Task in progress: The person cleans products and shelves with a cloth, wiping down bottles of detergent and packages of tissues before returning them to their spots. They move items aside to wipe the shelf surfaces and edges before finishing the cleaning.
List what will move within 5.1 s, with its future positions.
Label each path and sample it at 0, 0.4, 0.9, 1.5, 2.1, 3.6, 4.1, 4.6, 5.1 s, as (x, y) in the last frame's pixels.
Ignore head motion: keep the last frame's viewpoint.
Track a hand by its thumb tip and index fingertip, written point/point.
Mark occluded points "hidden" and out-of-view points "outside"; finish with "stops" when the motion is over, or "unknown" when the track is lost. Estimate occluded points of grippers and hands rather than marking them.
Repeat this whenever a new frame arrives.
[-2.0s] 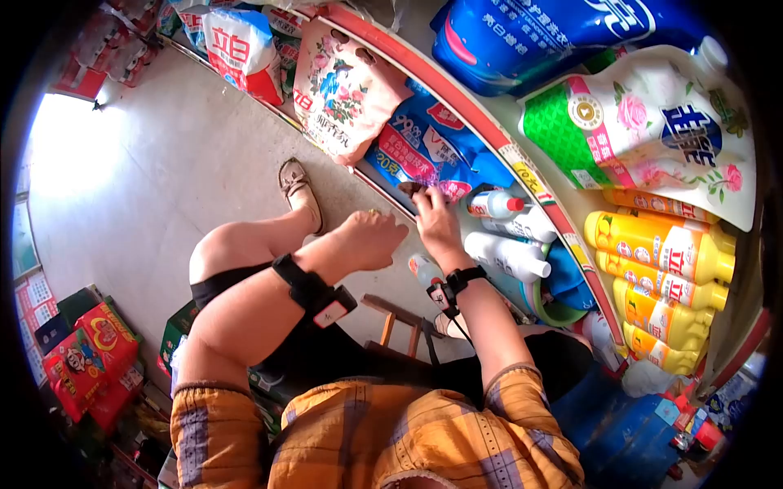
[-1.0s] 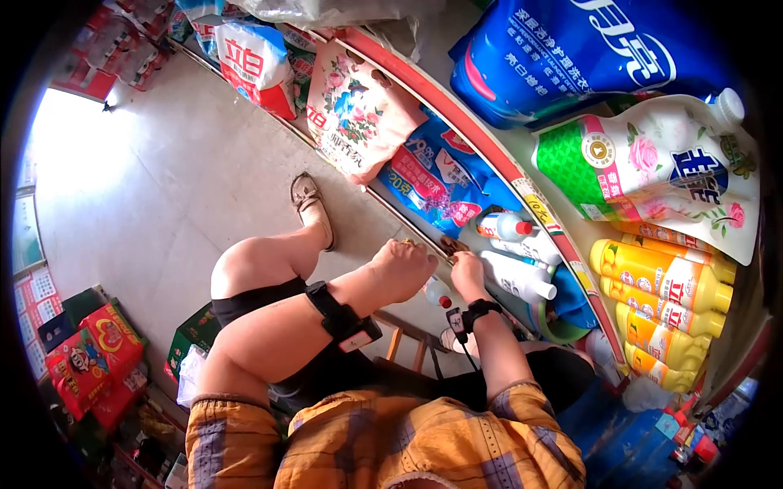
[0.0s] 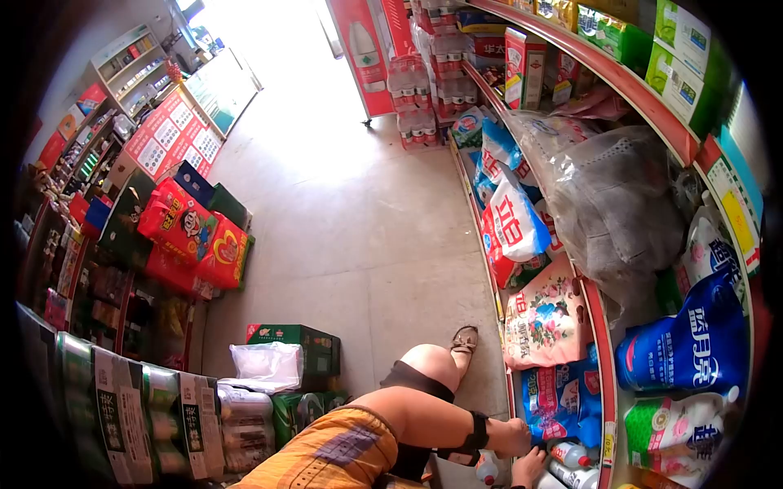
brown cleaning cloth: (531, 453) (533, 456) (541, 451) (542, 449) hidden outside (511, 488) outside outside
left hand: (499, 449)/(511, 443) (499, 450)/(509, 444) (500, 449)/(514, 443) (498, 449)/(511, 443) (497, 448)/(509, 442) (531, 425)/(551, 414) (526, 430)/(547, 418) (527, 430)/(543, 420) (531, 433)/(550, 422)
right hand: (522, 455)/(535, 448) (509, 452)/(525, 449) (516, 448)/(538, 445) (515, 451)/(538, 443) (497, 456)/(522, 445) outside outside/(524, 484) outside outside

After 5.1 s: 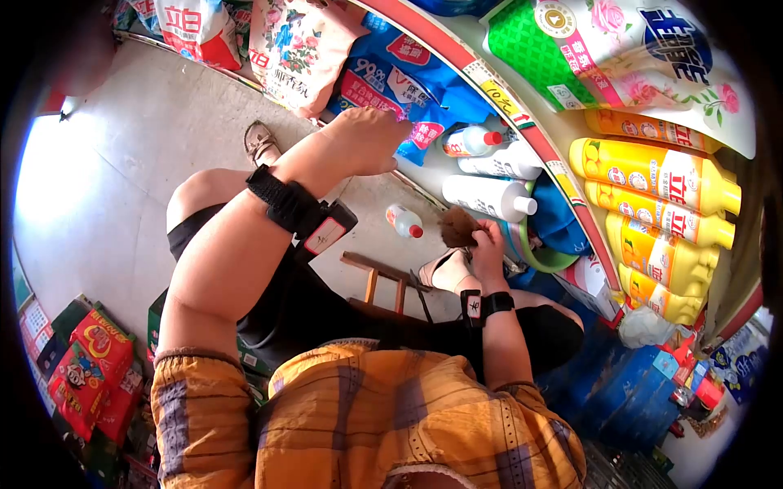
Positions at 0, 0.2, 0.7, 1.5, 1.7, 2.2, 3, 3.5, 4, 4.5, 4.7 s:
brown cleaning cloth: (458, 227) (447, 249) (452, 229) (459, 193) (465, 200) (494, 258) (555, 315) (600, 363) (558, 373) (551, 378) (548, 383)
small clear bottle with red cap: (404, 221) (404, 221) (405, 222) (446, 172) (447, 168) (464, 172) stops
tall white cleaner bottle: (488, 197) (488, 197) (488, 197) (488, 197) (488, 197) (488, 197) (556, 294) (587, 389) (589, 378) (575, 363) (590, 374)
left hand: (386, 158)/(397, 129) (386, 155)/(397, 128) (378, 151)/(388, 129) (381, 152)/(389, 129) (380, 153)/(388, 128) (383, 173)/(390, 145) (449, 264)/(467, 211) (542, 399)/(566, 325) (566, 382)/(568, 285) (555, 365)/(560, 282) (562, 388)/(567, 293)
right hand: (474, 229)/(470, 228) (466, 226)/(457, 226) (413, 229)/(420, 224) (467, 169)/(473, 164) (471, 168)/(476, 158) (509, 217)/(513, 210) (555, 271)/(566, 257) (654, 336)/(661, 294) (528, 392)/(563, 374) (527, 400)/(550, 382) (526, 395)/(563, 379)

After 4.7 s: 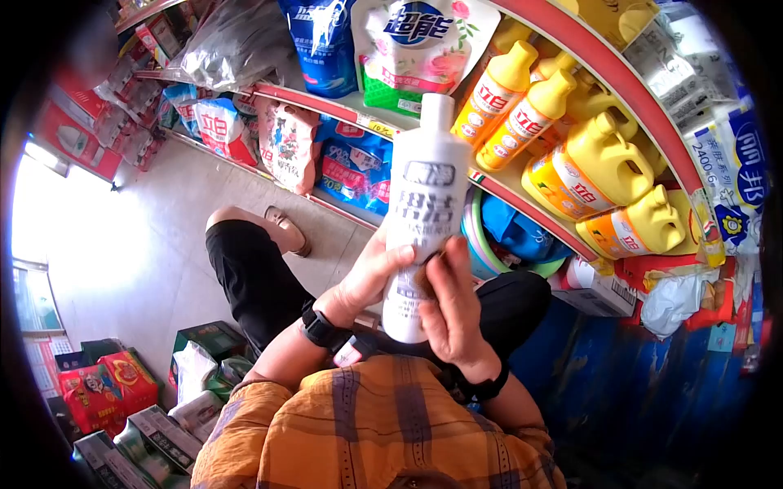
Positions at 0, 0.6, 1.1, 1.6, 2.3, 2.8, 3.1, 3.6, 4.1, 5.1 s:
brown cleaning cloth: (427, 271) (512, 227) (495, 228) (485, 242) (456, 260) (428, 277) (414, 286) (529, 238) (487, 240) (411, 245)
tall white cleaner bottle: (423, 220) (439, 256) (434, 258) (441, 229) (436, 245) (407, 232) (395, 197) (461, 261) (462, 262) (407, 204)
left hand: (413, 247)/(430, 206) (398, 306)/(456, 265) (400, 305)/(448, 258) (440, 286)/(419, 201) (437, 293)/(424, 212) (420, 253)/(407, 190) (395, 221)/(391, 177) (427, 292)/(468, 258) (440, 270)/(462, 243) (373, 203)/(416, 201)
right hand: (422, 300)/(430, 255) (480, 280)/(486, 162) (452, 262)/(464, 167) (481, 236)/(483, 193) (461, 215)/(456, 186) (445, 265)/(449, 213) (410, 291)/(417, 239) (547, 165)/(463, 153) (533, 239)/(452, 197) (399, 273)/(405, 222)

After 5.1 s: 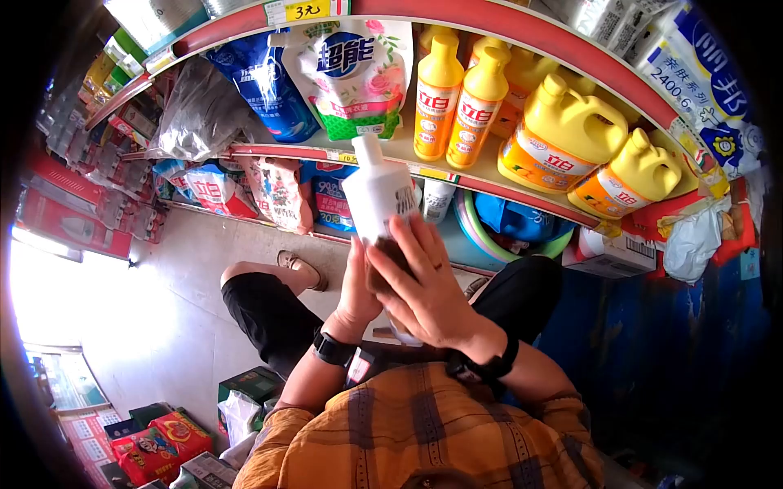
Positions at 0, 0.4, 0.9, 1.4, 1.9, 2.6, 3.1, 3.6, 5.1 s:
brown cleaning cloth: (385, 265) (375, 260) (380, 239) (386, 285) (374, 245) (397, 221) (417, 201) (414, 209) (386, 297)
tall white cleaner bottle: (387, 224) (377, 223) (402, 295) (381, 238) (387, 232) (387, 235) (405, 270) (412, 279) (364, 231)
left hand: (348, 234)/(393, 220) (344, 235)/(386, 216) (348, 255)/(405, 234) (343, 232)/(395, 223) (352, 243)/(388, 230) (357, 256)/(385, 240) (354, 246)/(425, 248) (382, 270)/(436, 255) (308, 231)/(382, 218)
right hand: (383, 293)/(371, 248) (373, 291)/(362, 242) (375, 228)/(363, 178) (382, 316)/(360, 279) (375, 283)/(363, 240) (377, 292)/(362, 259) (423, 202)/(415, 185) (423, 221)/(420, 209) (391, 333)/(368, 318)

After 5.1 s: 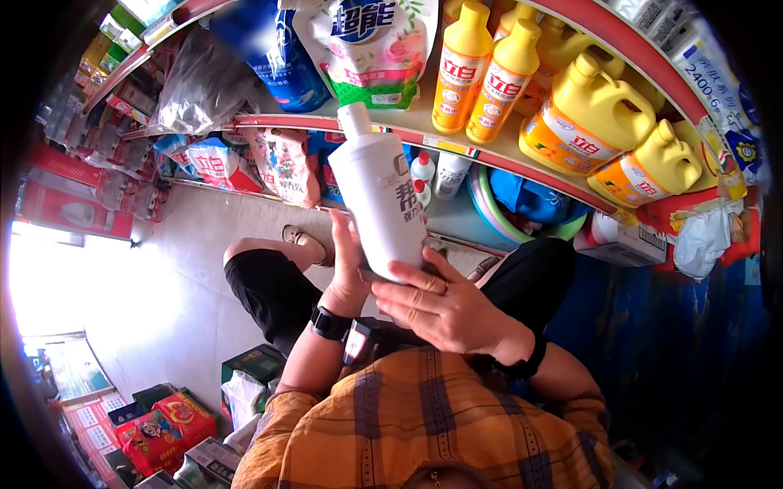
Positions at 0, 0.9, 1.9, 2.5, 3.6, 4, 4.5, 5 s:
brown cleaning cloth: (404, 278) (423, 294) (449, 218) (451, 212) (457, 213) (475, 228) (451, 219) (437, 222)
tall white cleaner bottle: (380, 205) (350, 219) (333, 181) stops
left hand: (319, 205)/(399, 193) (285, 212)/(342, 175) (341, 204)/(325, 162) (343, 198)/(324, 167) (343, 201)/(324, 173) (345, 199)/(326, 168) stops
right hand: (407, 316)/(384, 300) (422, 242)/(391, 257) (448, 204)/(451, 195) (439, 226)/(438, 214) (438, 224)/(442, 210) (461, 237)/(467, 229) (443, 236)/(441, 225) (420, 232)/(422, 220)

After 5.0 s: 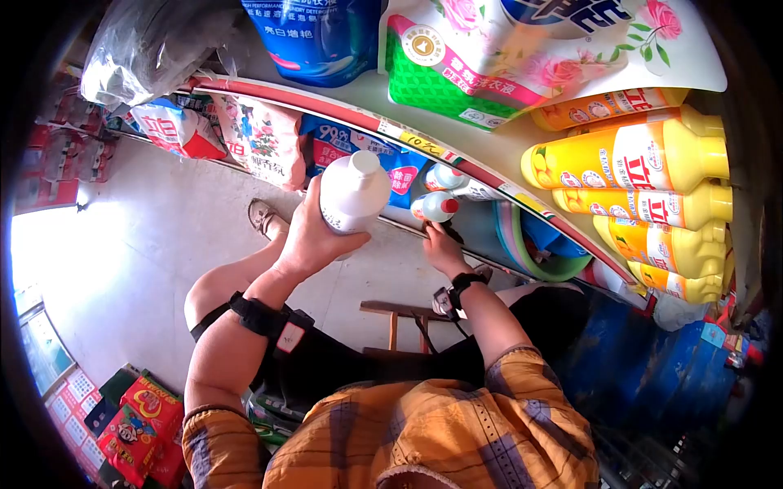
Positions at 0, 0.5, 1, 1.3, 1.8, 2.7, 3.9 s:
brown cleaning cloth: (445, 230) (469, 214) (478, 221) (502, 256) (443, 226) (423, 228) (407, 259)
tall white cleaner bottle: (354, 193) (362, 195) (384, 186) (391, 190) (368, 183) (330, 185) (346, 231)
left hand: (366, 233)/(340, 173) (371, 232)/(345, 172) (389, 222)/(366, 162) (394, 226)/(371, 168) (379, 220)/(352, 163) (343, 222)/(311, 171) (351, 234)/(354, 196)
right hand: (424, 239)/(427, 222) (458, 212)/(466, 193) (467, 238)/(480, 225) (499, 256)/(509, 255) (420, 239)/(428, 216) (424, 236)/(421, 223) (421, 240)/(422, 233)

